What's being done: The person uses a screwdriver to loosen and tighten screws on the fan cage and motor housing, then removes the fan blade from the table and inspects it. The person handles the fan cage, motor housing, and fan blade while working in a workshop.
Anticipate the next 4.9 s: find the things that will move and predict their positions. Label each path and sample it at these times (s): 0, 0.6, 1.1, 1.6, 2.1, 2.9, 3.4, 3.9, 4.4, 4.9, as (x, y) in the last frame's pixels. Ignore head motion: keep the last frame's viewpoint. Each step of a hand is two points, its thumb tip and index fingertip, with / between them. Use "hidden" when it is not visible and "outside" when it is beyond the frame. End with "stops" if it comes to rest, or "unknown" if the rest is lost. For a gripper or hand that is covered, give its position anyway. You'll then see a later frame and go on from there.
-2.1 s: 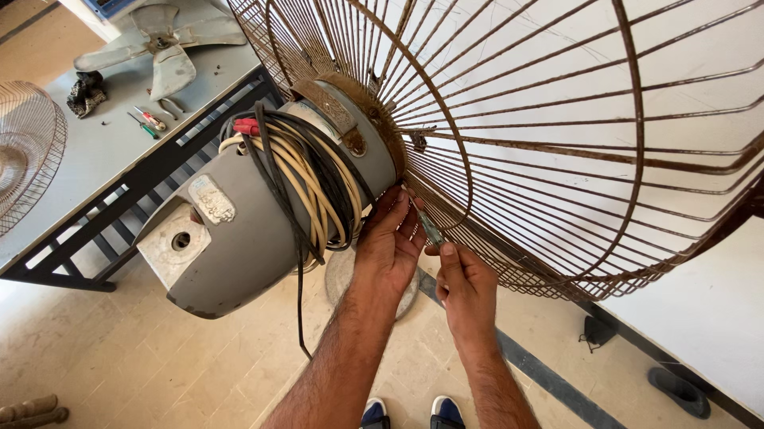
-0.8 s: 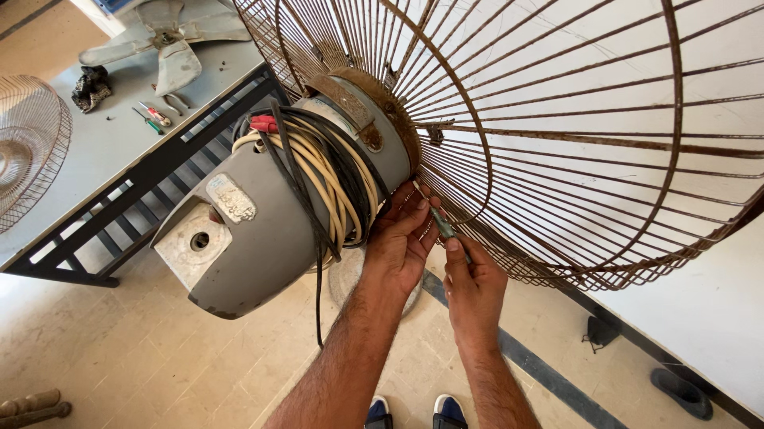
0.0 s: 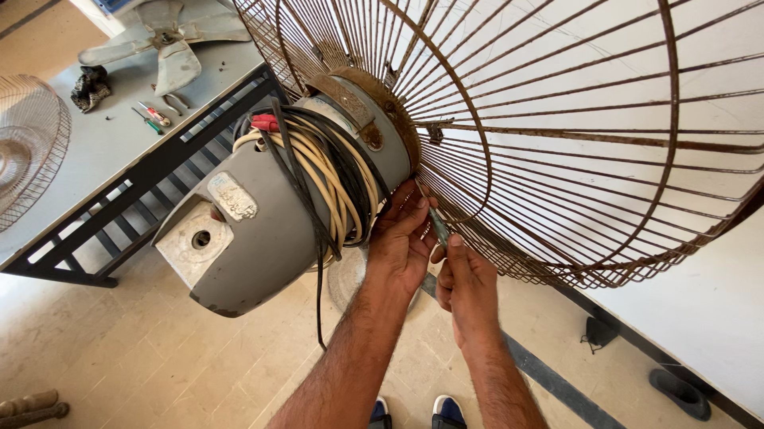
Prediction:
green-handled screwdriver: (437, 220) (445, 219) (439, 217) (449, 216) (451, 219) (454, 221) (449, 220) (449, 216) stops
left hand: (424, 202)/(418, 182) (424, 200)/(416, 183) (429, 202)/(419, 180) (435, 204)/(417, 180) (437, 206)/(416, 179) (446, 212)/(430, 194) (446, 213)/(432, 194) (445, 215)/(431, 191) (442, 211)/(431, 189) (439, 209)/(430, 191)
right hand: (454, 236)/(433, 261) (451, 242)/(452, 229) (452, 236)/(435, 243) (464, 238)/(455, 240) (466, 244)/(465, 235) (466, 241)/(461, 240) (467, 237)/(448, 255) (463, 238)/(461, 237) (460, 241)/(462, 237) (471, 238)/(469, 234)

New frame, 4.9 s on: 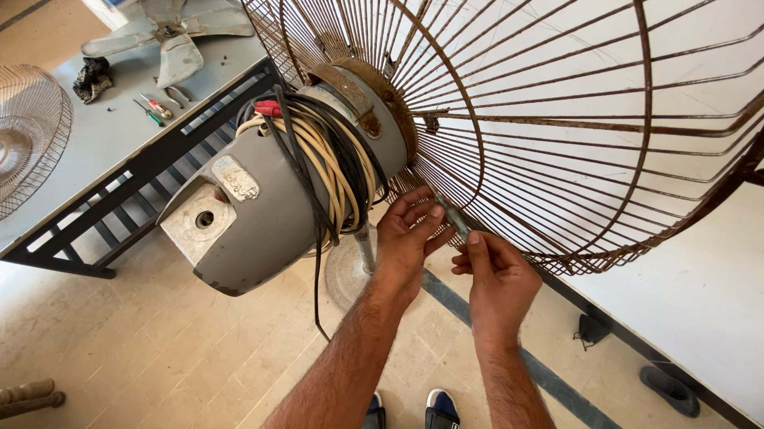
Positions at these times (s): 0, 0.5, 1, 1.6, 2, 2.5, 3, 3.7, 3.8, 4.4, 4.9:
left hand: (440, 208)/(432, 192) (428, 194)/(422, 184) (425, 193)/(414, 183) (425, 191)/(415, 184) (427, 193)/(421, 187) (433, 192)/(425, 185) (430, 192)/(423, 187) (432, 190)/(425, 184) stops
right hand: (471, 237)/(469, 234) (460, 244)/(471, 233) (462, 242)/(471, 230) (462, 242)/(465, 230) (468, 239)/(462, 231) (462, 241)/(455, 243) (459, 244)/(460, 235) (459, 242)/(460, 234) (458, 241)/(459, 234) (459, 237)/(454, 231) (459, 236)/(458, 226)

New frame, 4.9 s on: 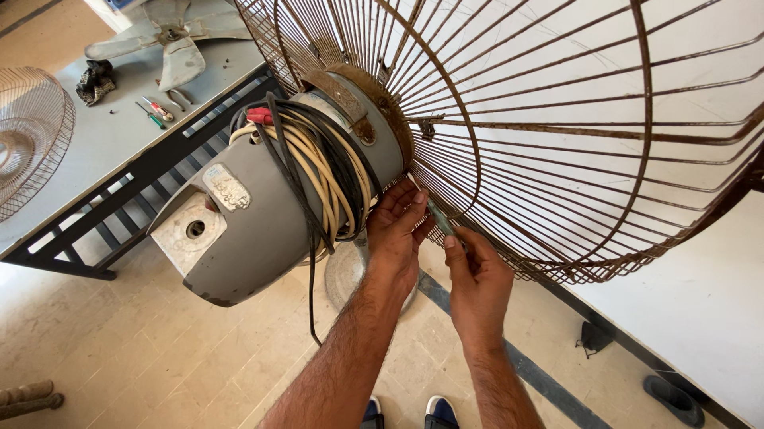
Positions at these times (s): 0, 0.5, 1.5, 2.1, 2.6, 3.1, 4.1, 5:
green-handled screwdriver: (437, 216) (445, 232) (423, 221) (426, 222) (427, 220) (427, 221) (420, 226) (423, 227)
gray pedestal fan with rusty rear cage: (369, 135) (369, 135) (359, 154) stops
left hand: (424, 192)/(421, 183) (420, 225)/(378, 146) (372, 210)/(322, 100) (377, 212)/(328, 104) (378, 212)/(330, 104) (380, 213)/(331, 104) (382, 211)/(333, 105) (377, 213)/(336, 107)
right hand: (449, 240)/(448, 230) (451, 252)/(449, 246) (432, 237)/(421, 247) (437, 244)/(427, 237) (439, 244)/(426, 243) (440, 243)/(425, 250) (432, 245)/(417, 263) (438, 240)/(421, 254)

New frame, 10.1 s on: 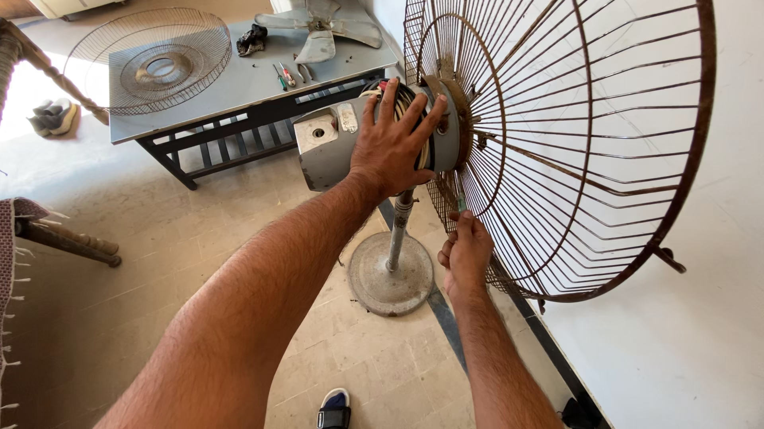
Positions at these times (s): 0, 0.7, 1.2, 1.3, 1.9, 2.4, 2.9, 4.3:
green-handled screwdriver: (461, 203) (460, 201) (457, 198) (457, 197) (457, 212) (438, 192) (293, 65) (252, 1)
gray pedestal fan with rusty rear cage: (445, 127) (446, 128) (444, 129) (444, 129) (438, 135) (448, 150) stops
left hand: (432, 179)/(443, 98) (431, 181)/(442, 100) (431, 180)/(441, 98) (430, 179)/(440, 98) (422, 186)/(437, 106) (340, 184)/(305, 103) (132, 120)/(78, 48) outside
right hand: (466, 213)/(447, 218) (467, 212)/(447, 220) (459, 205)/(442, 218) (463, 204)/(447, 217) (464, 210)/(449, 218) (447, 196)/(433, 195) (291, 71)/(287, 65) (239, 4)/(244, 1)

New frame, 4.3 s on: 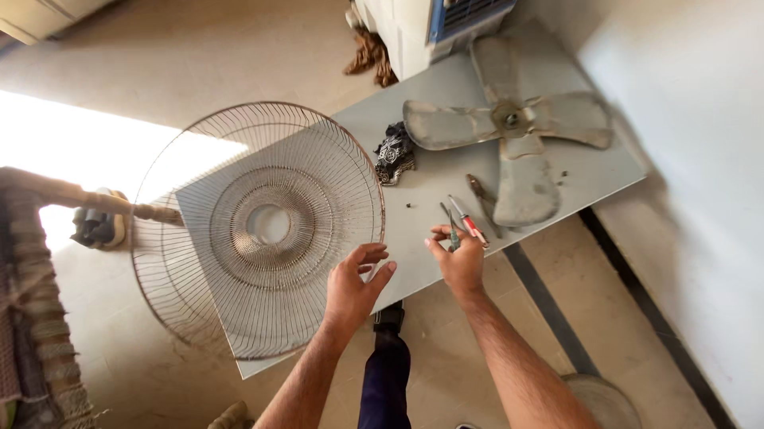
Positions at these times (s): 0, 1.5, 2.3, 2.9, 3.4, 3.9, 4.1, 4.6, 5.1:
green-handled screwdriver: (454, 235) (635, 306) outside outside outside outside outside outside outside
small dark screw: (408, 205) (588, 261) outside outside outside outside outside outside outside
left hand: (392, 265)/(382, 246) (574, 266)/(574, 242) outside outside outside outside unknown
right hand: (429, 241)/(435, 230) (593, 269)/(601, 258) outside outside outside outside outside outside outside

